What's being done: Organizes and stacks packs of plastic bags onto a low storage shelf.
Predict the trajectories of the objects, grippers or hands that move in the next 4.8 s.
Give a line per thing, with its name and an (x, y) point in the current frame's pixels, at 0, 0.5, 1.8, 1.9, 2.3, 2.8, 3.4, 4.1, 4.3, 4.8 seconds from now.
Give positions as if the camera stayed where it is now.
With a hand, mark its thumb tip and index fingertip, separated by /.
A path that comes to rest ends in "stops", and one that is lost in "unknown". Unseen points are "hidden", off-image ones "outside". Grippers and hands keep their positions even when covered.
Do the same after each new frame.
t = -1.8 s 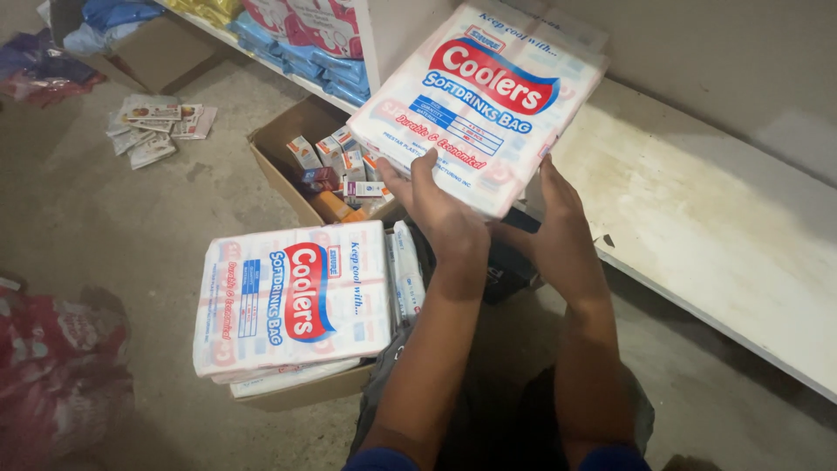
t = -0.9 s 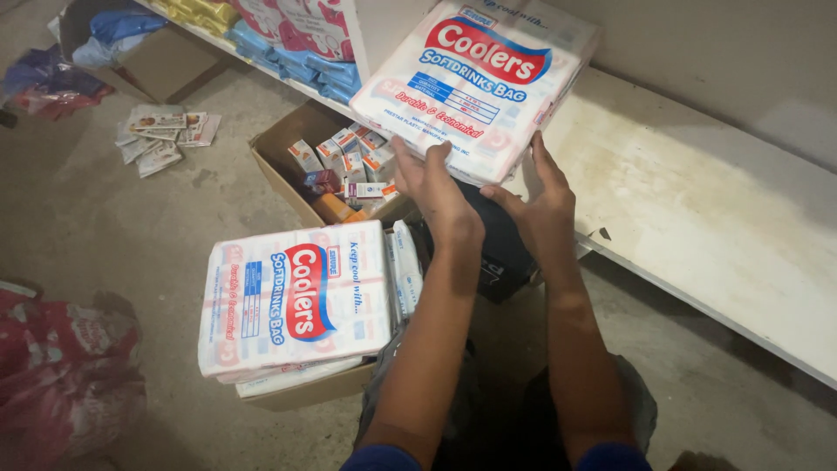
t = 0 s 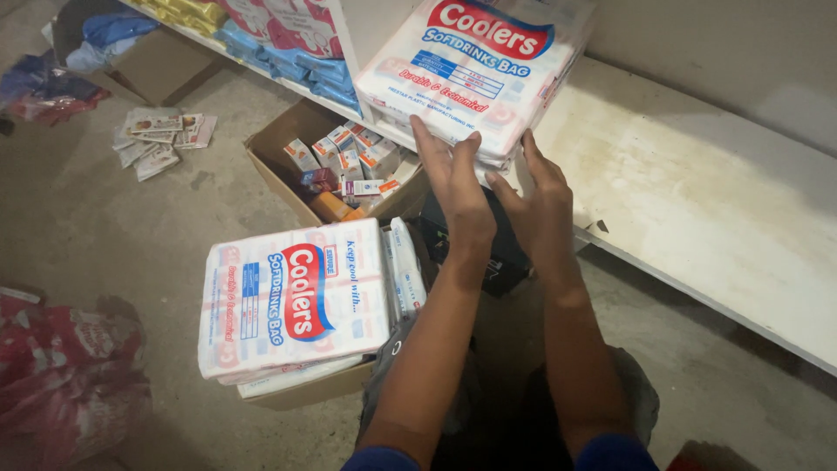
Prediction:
white Coolers softdrinks bag pack: (294, 296) (294, 296) (294, 296) (294, 296) (294, 296) (294, 296) (294, 296) (283, 284) stops
left hand: (467, 141)/(419, 118) (465, 135)/(424, 95) (481, 125)/(446, 111) (475, 116)/(434, 114) (499, 123)/(430, 110) (464, 120)/(407, 109) (184, 309)/(150, 298) (191, 309)/(204, 319) (191, 313)/(206, 319) (211, 338)/(203, 344)
right hand: (489, 179)/(533, 131) (482, 189)/(527, 131) (485, 195)/(518, 141) (483, 201)/(512, 140) (486, 208)/(494, 142) (464, 211)/(487, 150) (366, 268)/(357, 250) (370, 271)/(363, 275) (373, 268)/(362, 275) (384, 248)/(367, 248)

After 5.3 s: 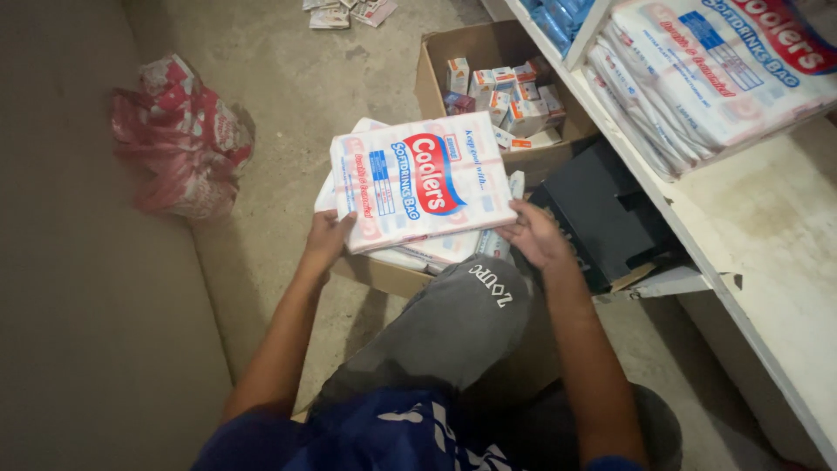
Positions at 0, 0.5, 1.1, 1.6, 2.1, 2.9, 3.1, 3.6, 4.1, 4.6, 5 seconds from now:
white Coolers softdrinks bag pack: (424, 181) (443, 181) (513, 135) (770, 101) (797, 106) (758, 64) (761, 57) (757, 50) (762, 32) (761, 28) (766, 25)
left hand: (351, 213)/(336, 214) (384, 201)/(390, 192) (392, 188)/(404, 143) (602, 89)/(630, 62) (653, 91)/(685, 71) (659, 94)/(679, 70) (662, 92)/(678, 70) (675, 84)/(688, 63) (676, 78)/(656, 59) (678, 101)/(622, 74) (711, 121)/(652, 86)
right hand: (518, 201)/(504, 198) (537, 196)/(515, 188) (659, 213)/(666, 168) outside outside (756, 171)/outside (680, 189)/outside (693, 174)/outside (706, 154)/(836, 103) (699, 153)/(824, 108) (703, 152)/(824, 111)

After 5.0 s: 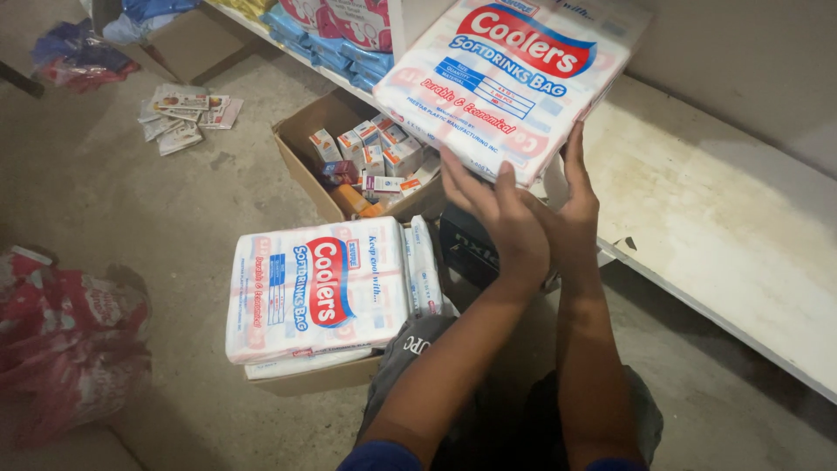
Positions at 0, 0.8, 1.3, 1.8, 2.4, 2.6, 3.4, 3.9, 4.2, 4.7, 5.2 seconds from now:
white Coolers softdrinks bag pack: (506, 71) (509, 74) (511, 67) (517, 56) (528, 46) (528, 45) (536, 41) (538, 42) (539, 38) (538, 41) (531, 89)
left hand: (499, 168)/(446, 148) (565, 193)/(478, 169) (571, 188)/(485, 158) (567, 177)/(497, 140) (546, 179)/(505, 131) (538, 183)/(509, 126) (550, 187)/(518, 121) (563, 172)/(519, 133) (574, 178)/(524, 126) (565, 163)/(504, 129) (483, 176)/(436, 142)
right hand: (511, 189)/(580, 123) (549, 171)/(575, 122) (539, 188)/(578, 139) (544, 204)/(551, 175) (535, 196)/(569, 139) (531, 197)/(571, 137) (529, 208)/(582, 140) (532, 221)/(556, 164) (532, 216)/(570, 151) (518, 225)/(532, 175) (480, 242)/(533, 187)

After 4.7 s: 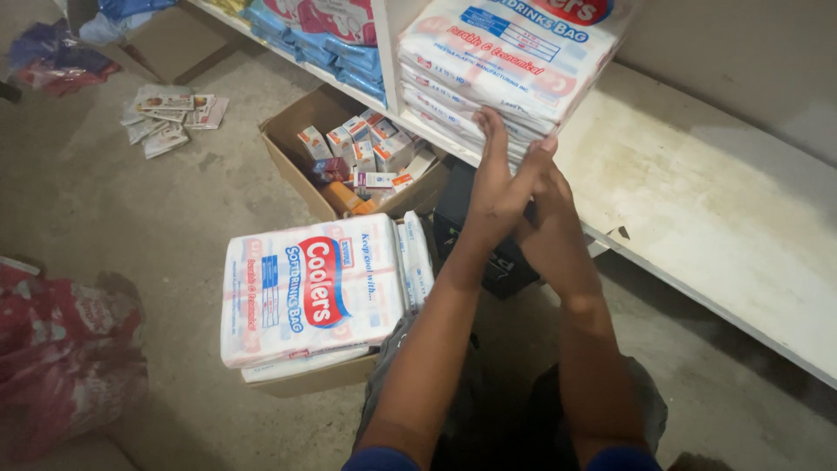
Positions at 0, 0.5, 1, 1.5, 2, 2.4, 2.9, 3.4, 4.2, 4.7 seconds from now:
white Coolers softdrinks bag pack: (519, 24) (514, 72) (514, 72) (514, 72) (514, 72) (514, 72) hidden hidden hidden hidden
white Coolers softdrinks bag pack: (313, 288) (313, 288) (313, 288) (309, 290) (298, 291) (272, 294) (450, 183) (560, 97) (460, 61) (452, 54)
left hand: (549, 142)/(489, 111) (469, 158)/(421, 127) (213, 312)/(214, 310) (214, 304)/(247, 298) (228, 325)/(241, 314) (146, 363)/(187, 322) (217, 238)/(284, 185) (390, 124)/(420, 83) (398, 141)/(408, 88) (387, 136)/(405, 99)
right hand: (505, 205)/(517, 155) (469, 224)/(518, 166) (411, 260)/(399, 269) (402, 272)/(390, 284) (390, 269)/(361, 263) (407, 274)/(364, 249) (689, 243)/(596, 165) (773, 198)/(712, 115) (477, 152)/(527, 101) (444, 175)/(530, 103)

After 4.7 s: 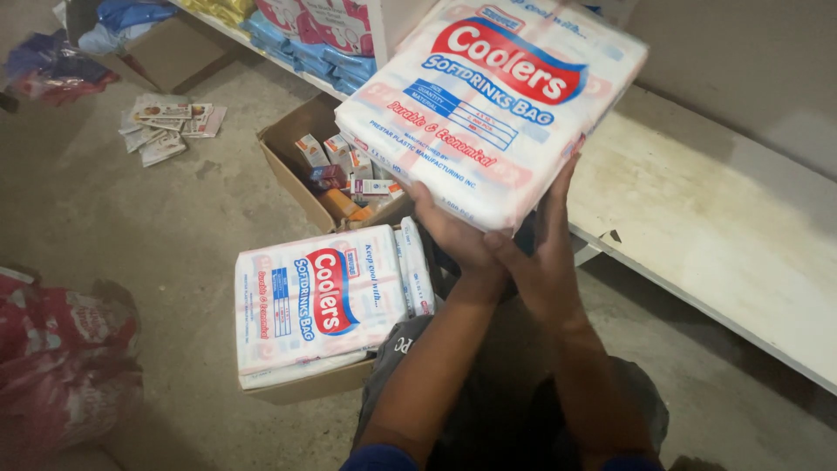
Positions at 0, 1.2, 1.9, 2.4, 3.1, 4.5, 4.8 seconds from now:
white Coolers softdrinks bag pack: (489, 101) (478, 82) (496, 68) (503, 57) (508, 55) (515, 56) (385, 167)
left hand: (420, 187)/(435, 144) (444, 198)/(411, 164) (490, 179)/(452, 143) (495, 162)/(461, 121) (509, 181)/(500, 137) (525, 155)/(518, 109) (405, 165)/(399, 127)
right hand: (488, 235)/(573, 153) (485, 208)/(561, 129) (517, 185)/(576, 132) (528, 216)/(537, 169) (563, 221)/(545, 161) (559, 195)/(556, 137) (466, 240)/(481, 184)

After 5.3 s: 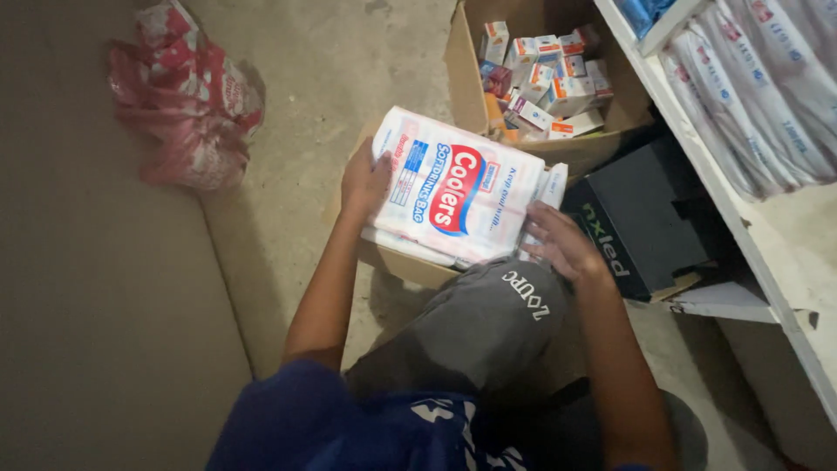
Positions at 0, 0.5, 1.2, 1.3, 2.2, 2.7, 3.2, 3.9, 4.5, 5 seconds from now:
white Coolers softdrinks bag pack: (452, 187) (452, 182) (477, 161) (498, 173) (760, 221) outside outside outside outside outside
left hand: (387, 153)/(370, 135) (378, 148)/(380, 155) (356, 167)/(356, 142) (357, 172)/(361, 135) (452, 137)/(507, 98) (691, 109)/(754, 59) (823, 42)/outside outside outside outside
right hand: (537, 207)/(532, 203) (559, 204)/(532, 205) (615, 207)/(594, 137) (644, 233)/(623, 141) outside outside outside outside outside outside

